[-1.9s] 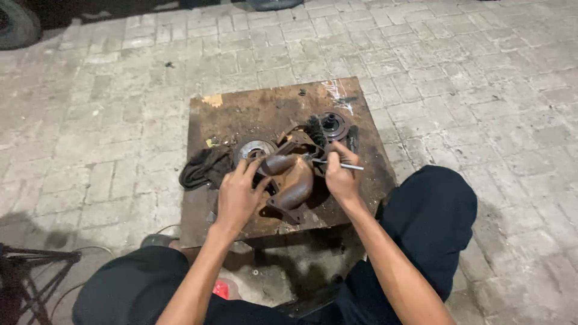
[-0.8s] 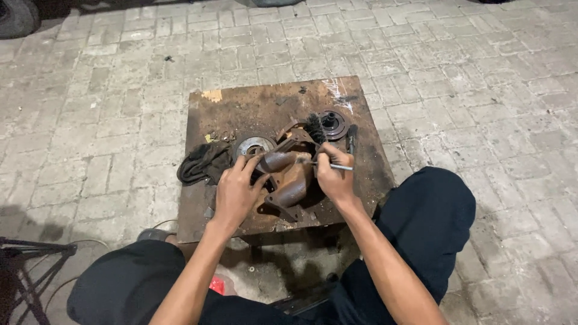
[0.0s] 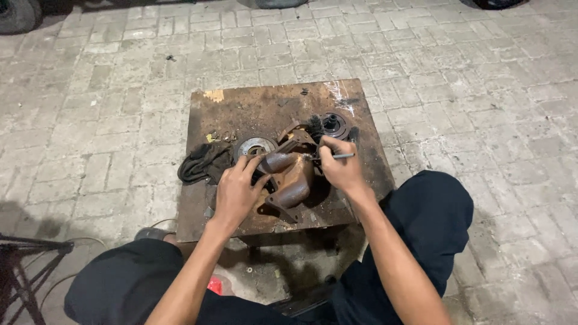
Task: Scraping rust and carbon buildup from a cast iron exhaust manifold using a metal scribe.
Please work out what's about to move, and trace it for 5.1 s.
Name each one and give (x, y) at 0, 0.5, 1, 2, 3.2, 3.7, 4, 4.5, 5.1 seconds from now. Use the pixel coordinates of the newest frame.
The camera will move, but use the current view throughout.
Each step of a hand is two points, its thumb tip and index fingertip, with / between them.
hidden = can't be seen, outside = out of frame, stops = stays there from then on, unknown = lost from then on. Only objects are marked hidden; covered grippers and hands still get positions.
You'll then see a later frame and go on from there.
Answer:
thin metal scribe tool: (331, 157) (315, 150) (326, 146) (318, 155) (322, 153) (320, 157) (317, 159) (320, 157) (326, 154)
right hand: (326, 151)/(323, 161) (308, 144)/(305, 158) (318, 139)/(316, 151) (312, 149)/(313, 163) (317, 147)/(313, 158) (313, 151)/(314, 163) (307, 152)/(312, 162) (316, 149)/(314, 162) (317, 148)/(314, 160)

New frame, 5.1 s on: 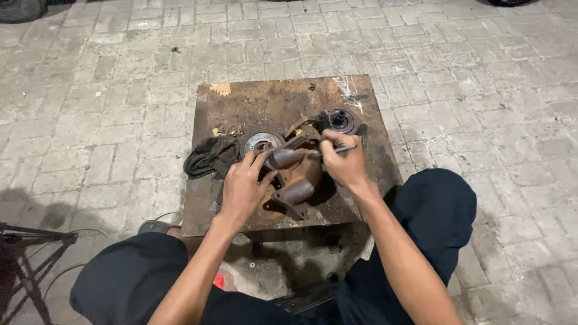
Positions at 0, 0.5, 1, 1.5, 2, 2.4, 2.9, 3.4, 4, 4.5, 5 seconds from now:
thin metal scribe tool: (334, 151) (336, 151) (326, 160) (374, 140) (389, 148) (340, 175) (339, 175) (328, 176) (328, 174) (330, 170) (333, 178)
right hand: (325, 144)/(322, 157) (330, 142)/(325, 155) (315, 154)/(309, 166) (378, 121)/(367, 126) (404, 130)/(377, 132) (348, 177)/(338, 166) (353, 186)/(337, 174) (337, 182)/(326, 170) (333, 183)/(323, 170) (337, 176)/(328, 163) (335, 184)/(325, 173)

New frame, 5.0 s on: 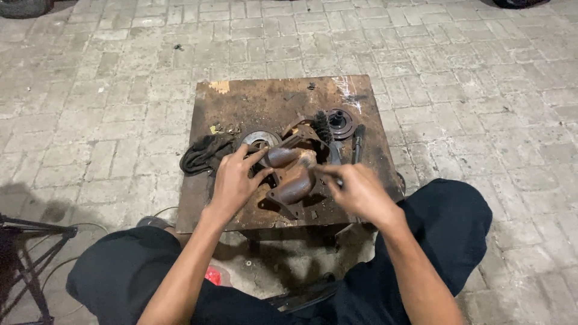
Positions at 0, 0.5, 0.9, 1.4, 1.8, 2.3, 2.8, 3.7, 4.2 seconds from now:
thin metal scribe tool: (329, 175) (343, 166) (330, 174) (329, 174) (337, 165) (333, 160) (330, 172) (336, 163) (341, 165)
right hand: (330, 181)/(320, 170) (343, 169)/(336, 157) (338, 180)/(326, 169) (331, 186)/(323, 178) (338, 170)/(332, 157) (323, 153)/(321, 154) (315, 170)/(315, 164) (320, 156)/(318, 156) (323, 153)/(316, 160)

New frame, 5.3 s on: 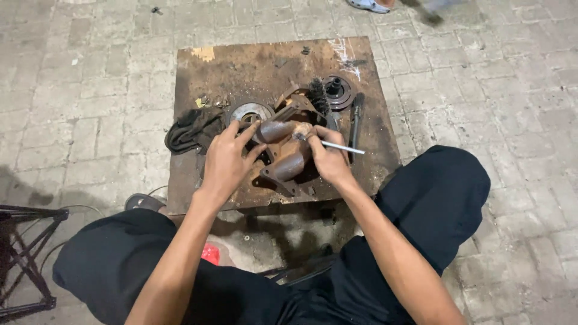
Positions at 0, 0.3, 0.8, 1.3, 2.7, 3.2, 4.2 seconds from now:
thin metal scribe tool: (331, 144) (335, 140) (327, 150) (326, 151) (328, 146) (323, 157) (330, 138)
right hand: (308, 135)/(305, 146) (318, 126)/(312, 137) (307, 133)/(304, 144) (302, 133)/(300, 144) (307, 129)/(306, 142) (299, 141)/(303, 153) (312, 134)/(312, 126)

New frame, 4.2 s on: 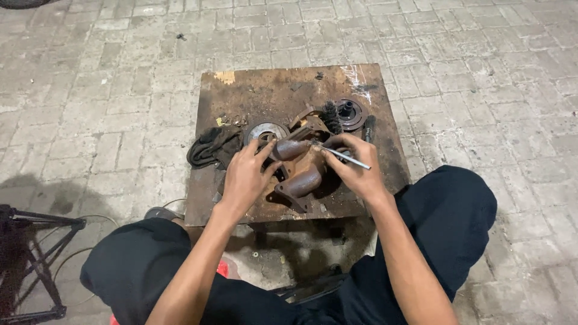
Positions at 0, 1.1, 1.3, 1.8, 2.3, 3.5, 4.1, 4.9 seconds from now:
thin metal scribe tool: (341, 156) (342, 148) (336, 158) (343, 148) (334, 165) (342, 163) (339, 167) (336, 165)
right hand: (325, 152)/(325, 145) (324, 147)/(323, 144) (322, 156)/(319, 154) (327, 146)/(326, 145) (319, 163)/(316, 163) (332, 154)/(330, 144) (330, 159)/(324, 164) (330, 155)/(323, 162)

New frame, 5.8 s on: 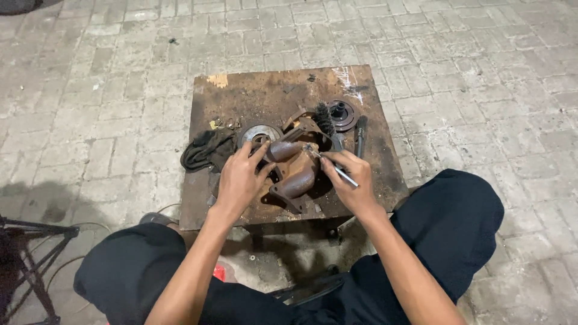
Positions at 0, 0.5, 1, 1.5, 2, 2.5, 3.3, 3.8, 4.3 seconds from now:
right hand: (323, 157)/(318, 157) (322, 162)/(315, 163) (323, 161)/(317, 161) (318, 163)/(315, 162) (317, 167)/(314, 167) (322, 158)/(317, 161) (320, 161)/(318, 163) (322, 157)/(316, 162) (323, 155)/(319, 157)

